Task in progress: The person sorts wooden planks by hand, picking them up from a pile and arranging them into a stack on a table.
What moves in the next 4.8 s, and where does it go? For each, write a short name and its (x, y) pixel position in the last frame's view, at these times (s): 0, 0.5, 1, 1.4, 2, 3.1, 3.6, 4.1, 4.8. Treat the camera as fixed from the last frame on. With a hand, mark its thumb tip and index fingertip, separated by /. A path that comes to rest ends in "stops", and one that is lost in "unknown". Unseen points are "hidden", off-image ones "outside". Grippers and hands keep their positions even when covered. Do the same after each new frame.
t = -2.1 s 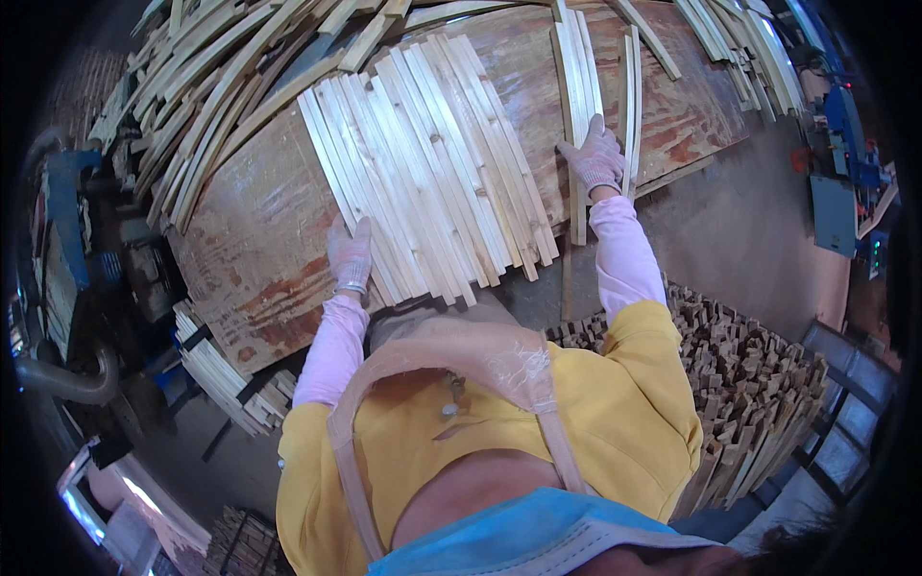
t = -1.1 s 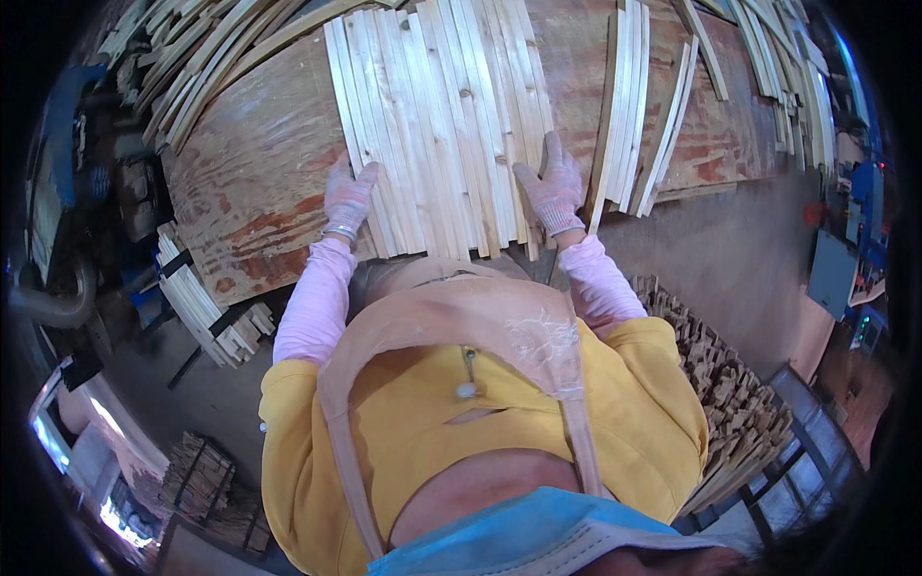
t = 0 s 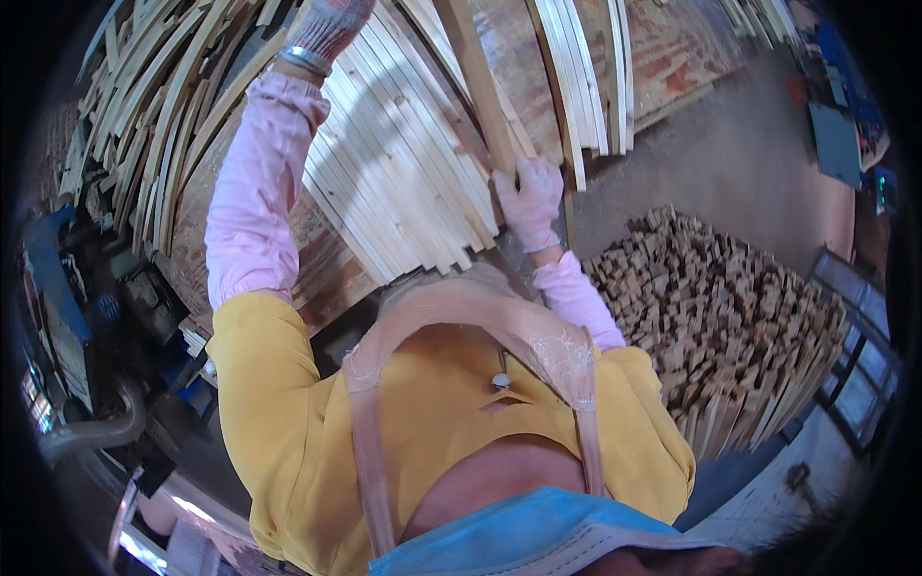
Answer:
bundle of pale wooden planks: (569, 58) (569, 58) (569, 58) (569, 58) (569, 58) (521, 30) (508, 49) (426, 94) (426, 94)
pair of curved wooden planks: (618, 65) (618, 65) (618, 65) (618, 65) (618, 65) (618, 65) (618, 65) (606, 37) (559, 48)
wooden plank: (475, 72) (762, 428) hidden hidden hidden hidden hidden hidden hidden
curved wooden plank: hidden (500, 102) (500, 102) (507, 123) (510, 135) (356, 130) (330, 164) (285, 243) (212, 423)
left hand: outside (301, 186)/(275, 177) (339, 190)/(307, 175) (335, 187)/(308, 175) (396, 176)/(398, 123) (377, 180)/(370, 167) (348, 197)/(346, 191) (315, 272)/(314, 264) (237, 421)/(238, 426)
right hand: (499, 175)/(516, 160) (748, 406)/(756, 413) (550, 208)/(533, 210) (585, 233)/(575, 221) (737, 194)/(723, 154) (532, 77)/(559, 40) (514, 111)/(545, 65) (560, 97)/(590, 93) (520, 62)/(557, 37)

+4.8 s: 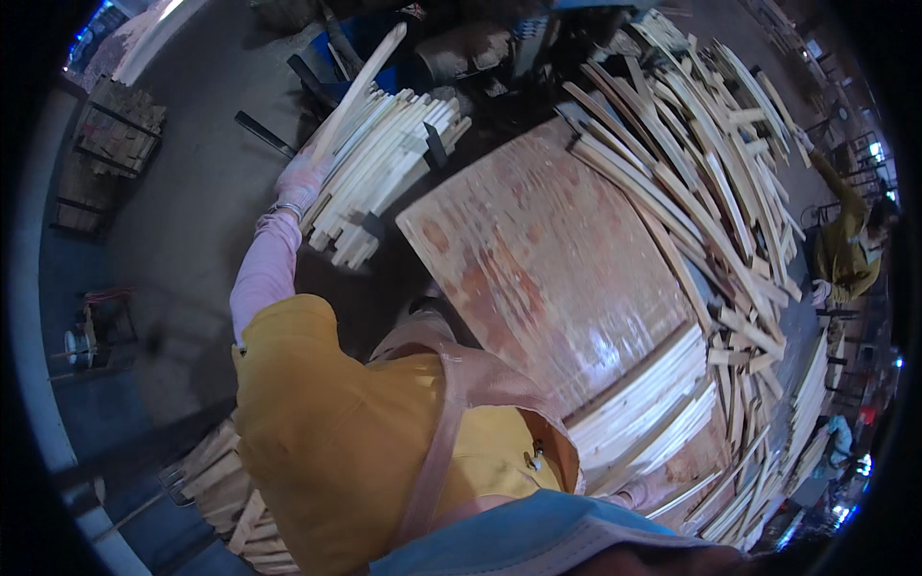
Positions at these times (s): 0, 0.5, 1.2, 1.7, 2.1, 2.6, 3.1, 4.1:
curved wooden plank: (343, 112) (360, 154) (360, 149) (360, 147) (363, 140) (363, 142) hidden hidden
curved wooden plank: hidden hidden hidden hidden hidden (373, 154) (361, 127) (614, 311)
left hand: (339, 156)/(322, 145) (347, 188)/(340, 183) (353, 190)/(340, 175) (353, 185)/(343, 169) (353, 177)/(349, 164) (355, 175)/(352, 159) (380, 133)/(377, 124) (582, 312)/(576, 313)
right hand: (658, 473)/(670, 488) (653, 326)/(684, 316) (594, 344)/(619, 332) (568, 349)/(593, 339) (553, 339)/(576, 333) (552, 350)/(573, 344) (556, 348)/(582, 341) (610, 318)/(607, 318)

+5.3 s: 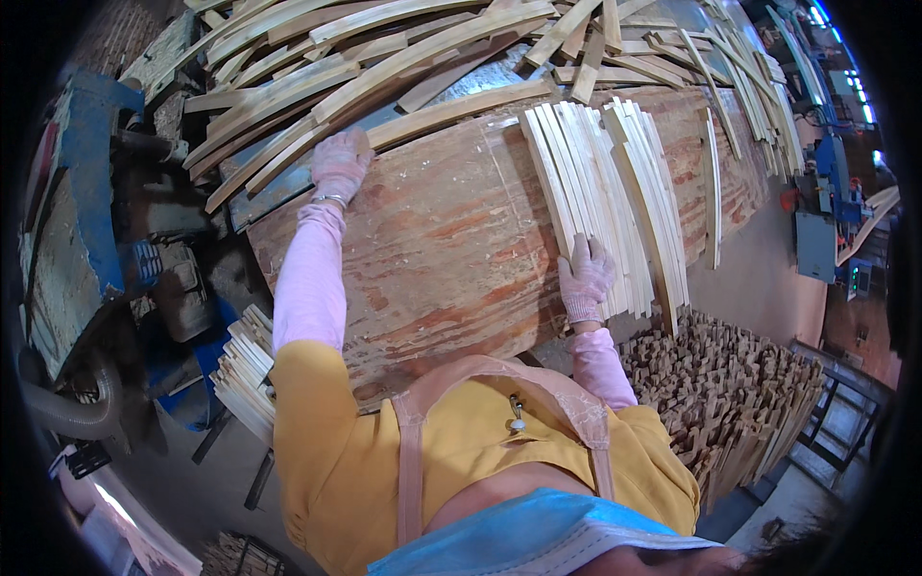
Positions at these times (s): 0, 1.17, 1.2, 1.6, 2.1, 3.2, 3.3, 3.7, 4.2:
curved wooden plank: (555, 194) (540, 209) (540, 209) (540, 209) hidden hidden hidden hidden hidden
curved wooden plank: (439, 114) (435, 78) (446, 84) (486, 189) (548, 208) hidden hidden hidden hidden
curved wooden plank: hidden (311, 142) (311, 142) (311, 142) (318, 145) (520, 197) (511, 189) (511, 189) hidden
curved wooden plank: hidden (351, 117) (351, 117) (351, 117) (351, 117) (359, 160) (383, 178) (483, 190) (516, 189)
left hand: (372, 149)/(358, 133) (411, 182)/(401, 180) (421, 199)/(411, 193) (318, 178)/(316, 149) (289, 185)/(281, 163) (335, 202)/(344, 200) (364, 212)/(386, 218) (340, 147)/(324, 132) (282, 116)/(275, 98)
right hand: (560, 259)/(581, 235) (484, 203)/(506, 174) (471, 192)/(493, 163) (489, 228)/(483, 218) (558, 258)/(568, 239) (528, 254)/(550, 221) (480, 236)/(495, 207) (486, 225)/(493, 203) (528, 248)/(540, 223)

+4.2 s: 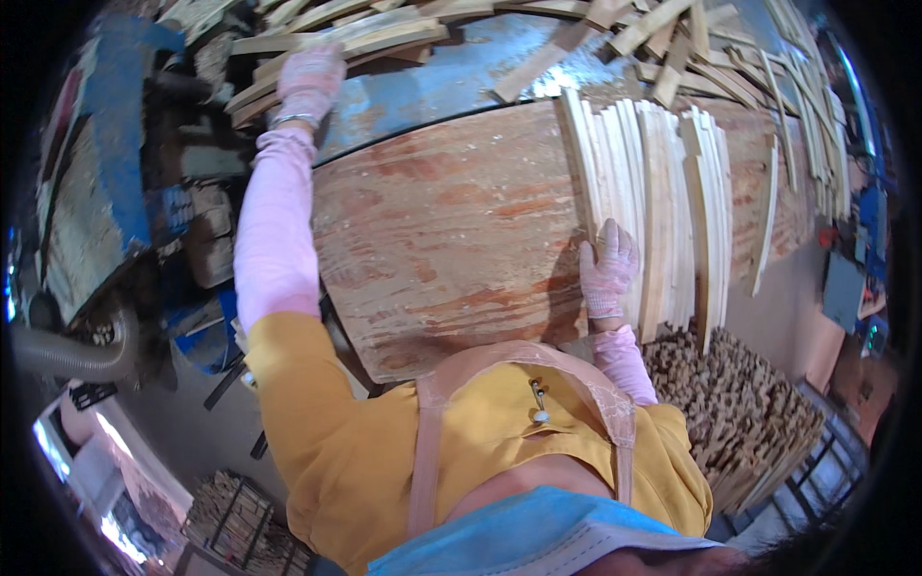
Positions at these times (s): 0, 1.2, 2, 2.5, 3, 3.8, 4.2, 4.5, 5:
curved wooden plank: (583, 180) (587, 209) hidden hidden hidden hidden hidden hidden hidden
curved wooden plank: (339, 58) (351, 104) (588, 205) (580, 195) hidden hidden hidden hidden hidden
curved wooden plank: (346, 72) (346, 72) (363, 117) (506, 198) (575, 206) (569, 205) hidden hidden hidden
curved wooden plank: (555, 52) (555, 52) (555, 52) (555, 52) (565, 41) (585, 194) hidden hidden hidden
curved wooden plank: hidden (363, 37) (363, 37) (363, 37) (363, 37) (355, 37) (384, 121) (506, 174) (583, 203)
curved wooden plank: hidden (320, 47) (320, 47) (320, 47) (320, 47) (320, 47) (320, 47) (320, 47) (355, 98)
left hand: (338, 69)/(331, 49) (345, 107)/(335, 92) (355, 130)/(348, 124) (477, 162)/(475, 165) (521, 89)/(509, 76) (350, 61)/(343, 37) (409, 126)/(414, 121) (368, 73)/(375, 50) (374, 100)/(390, 74)
right hand: (588, 243)/(605, 221) (542, 306)/(548, 281) (590, 248)/(608, 223) (504, 217)/(509, 195) (577, 264)/(600, 238) (573, 258)/(589, 232) (498, 185)/(515, 140) (527, 237)/(534, 207) (577, 263)/(592, 232)

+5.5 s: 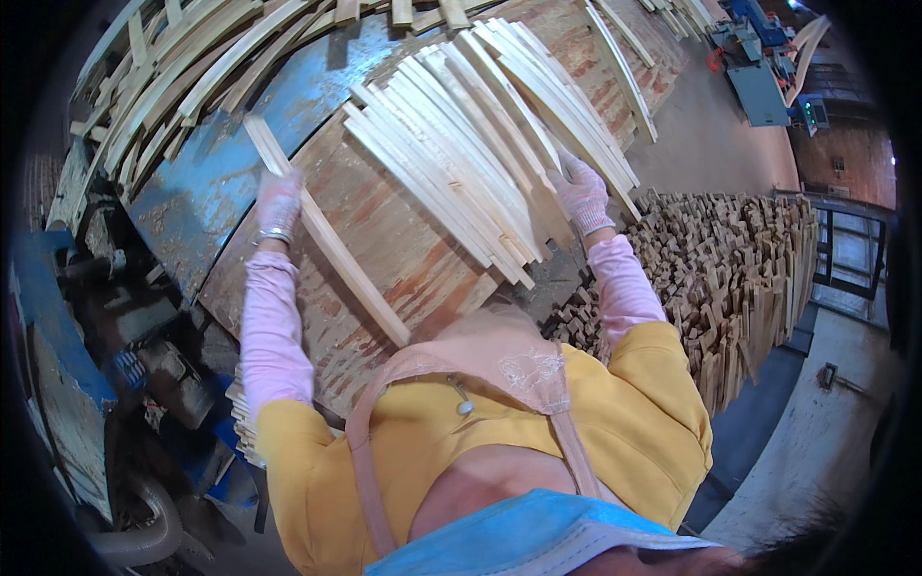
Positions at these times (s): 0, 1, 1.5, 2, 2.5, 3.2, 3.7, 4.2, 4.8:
curved wooden plank: (320, 233) (401, 201) hidden hidden hidden hidden hidden hidden hidden
knotty wooden plank: hidden outside (342, 72) (386, 179) (517, 150) (535, 112) hidden hidden hidden
curved wooden plank: hidden outside (355, 51) (316, 219) (411, 207) (402, 202) stops
curved wooden plank: hidden hidden hidden hidden hidden (503, 146) (495, 144) (484, 153) (477, 152)
curved wooden plank: hidden hidden hidden hidden hidden hidden (317, 113) (317, 113) (293, 132)
left hand: (299, 167)/(282, 175) (363, 9)/outside (347, 155)/(363, 135) (354, 225)/(341, 223) (459, 258)/(413, 233) (435, 223)/(416, 199) (503, 166)/(513, 155) (478, 174)/(479, 148) (286, 194)/(269, 178)
right hand: (548, 173)/(557, 153) (564, 180)/(579, 159) (413, 135)/(403, 123) (413, 204)/(408, 187) (524, 151)/(512, 144) (553, 162)/(566, 140) (553, 148)/(573, 116) (505, 200)/(509, 177) (491, 192)/(500, 161)

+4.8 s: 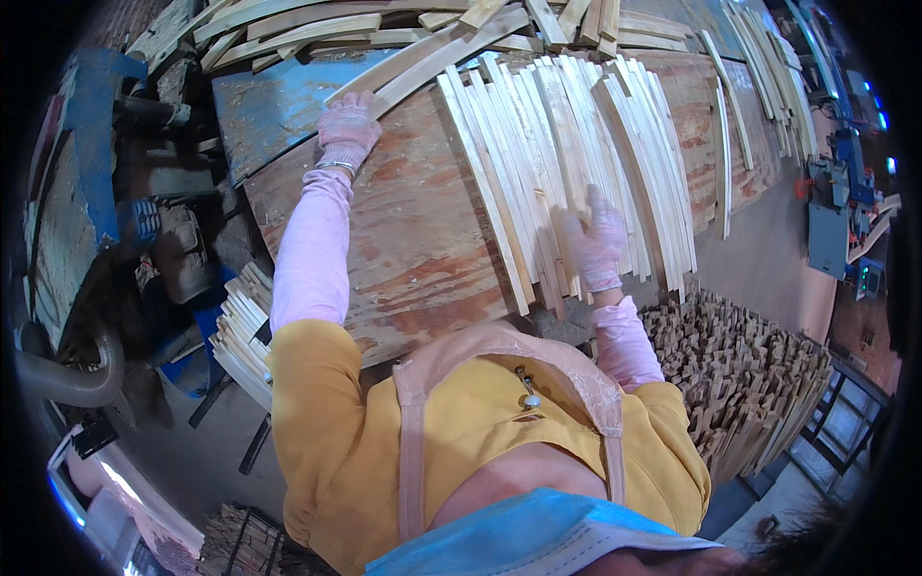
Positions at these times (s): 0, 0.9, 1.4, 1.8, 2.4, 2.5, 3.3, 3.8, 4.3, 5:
curved wooden plank: (425, 68) (465, 180) (478, 180) (491, 181) stops
curved wooden plank: (403, 60) (408, 64) (458, 156) (566, 145) (574, 162) (574, 162) hidden hidden hidden hidden
curved wooden plank: hidden hidden (488, 1) outside (524, 118) (524, 119) (590, 182) (618, 151) (595, 163) (596, 187)
curved wooden plank: hidden hidden hidden (316, 22) (316, 22) (316, 22) (316, 22) (315, 30) (297, 53) (297, 53)
left hand: (378, 124)/(368, 102) (364, 110)/(362, 86) (425, 166)/(423, 157) (492, 26)/(482, 6) (483, 224)/(495, 211) (490, 240)/(500, 225) (320, 44)/(322, 7) (307, 64)/(301, 27) (310, 99)/(292, 67) (328, 173)/(317, 146)
right hand: (568, 215)/(588, 191) (491, 240)/(508, 212) (453, 178)/(456, 174) (567, 229)/(576, 219) (528, 171)/(538, 157) (502, 166)/(511, 154) (587, 240)/(593, 226) (627, 225)/(636, 215) (601, 239)/(614, 229) (609, 225)/(632, 210)

